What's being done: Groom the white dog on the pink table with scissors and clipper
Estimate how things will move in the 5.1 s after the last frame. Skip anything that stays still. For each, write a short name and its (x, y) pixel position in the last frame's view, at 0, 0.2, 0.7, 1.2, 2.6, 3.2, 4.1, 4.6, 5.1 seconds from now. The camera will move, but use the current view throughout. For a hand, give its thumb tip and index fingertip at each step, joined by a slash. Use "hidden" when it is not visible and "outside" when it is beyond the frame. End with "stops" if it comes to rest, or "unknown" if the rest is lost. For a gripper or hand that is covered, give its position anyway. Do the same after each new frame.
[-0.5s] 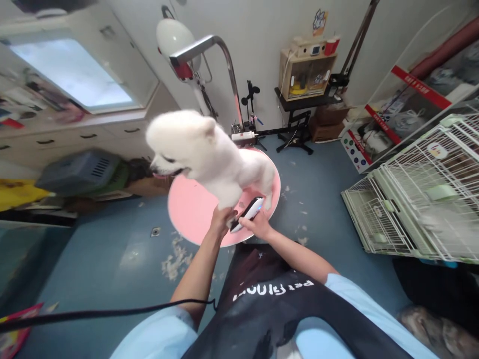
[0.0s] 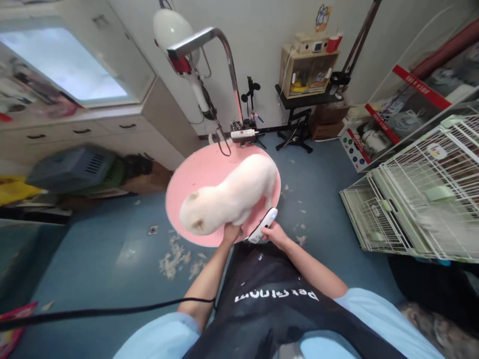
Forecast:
black and white hair clipper: (263, 225) (276, 229) (276, 224) (276, 221) (272, 223) (278, 219) (265, 215) (265, 214) (265, 210)
fluffy white dog: (231, 194) (234, 191) (234, 178) (233, 174) (228, 177) (229, 178) (229, 178) (229, 179) hidden
left hand: (244, 222)/(239, 228) (252, 220)/(248, 222) (256, 211)/(247, 217) (255, 207)/(247, 213) (252, 207)/(245, 210) stops
right hand: (257, 230)/(261, 229) (269, 229)/(272, 230) (271, 221)/(273, 223) (269, 218)/(272, 219) (266, 217)/(268, 220) (268, 218)/(272, 218) (258, 221)/(258, 215) (256, 219)/(257, 212) (255, 217)/(257, 212)

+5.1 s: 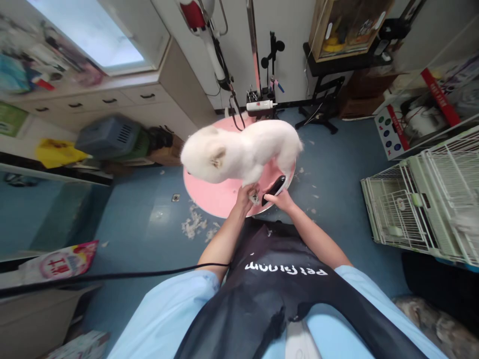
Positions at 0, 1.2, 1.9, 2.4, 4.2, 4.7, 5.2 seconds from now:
right hand: (264, 194)/(266, 190) (263, 193)/(267, 195) (266, 195)/(268, 191) (269, 196)/(270, 188) (265, 181)/(272, 187) (268, 182)/(270, 190) unknown

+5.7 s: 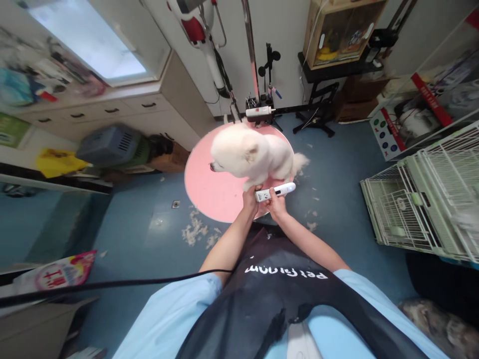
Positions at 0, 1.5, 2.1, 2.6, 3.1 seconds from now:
black and white hair clipper: (275, 191) (280, 201) (284, 189) (278, 180) (275, 182)
right hand: (267, 186)/(271, 192) (271, 204)/(272, 202) (278, 188)/(281, 190) (271, 181)/(274, 182) (269, 180)/(273, 185)

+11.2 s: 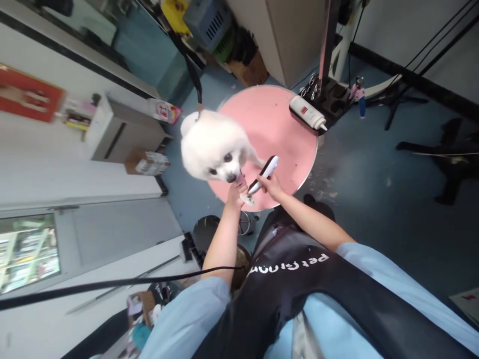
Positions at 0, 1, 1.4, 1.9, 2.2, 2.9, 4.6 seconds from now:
black and white hair clipper: (263, 175) (271, 178) (273, 182) (274, 181) (270, 179) (267, 176) (271, 180)
left hand: (244, 176)/(243, 177) (244, 178)/(243, 177) (244, 181)/(243, 182) (246, 180)/(244, 187) (248, 183)/(246, 185) stops
right hand: (255, 177)/(262, 180) (260, 183)/(266, 186) (267, 188)/(273, 185) (266, 176)/(271, 182) (265, 173)/(268, 179) (256, 174)/(264, 177) (261, 177)/(267, 179)

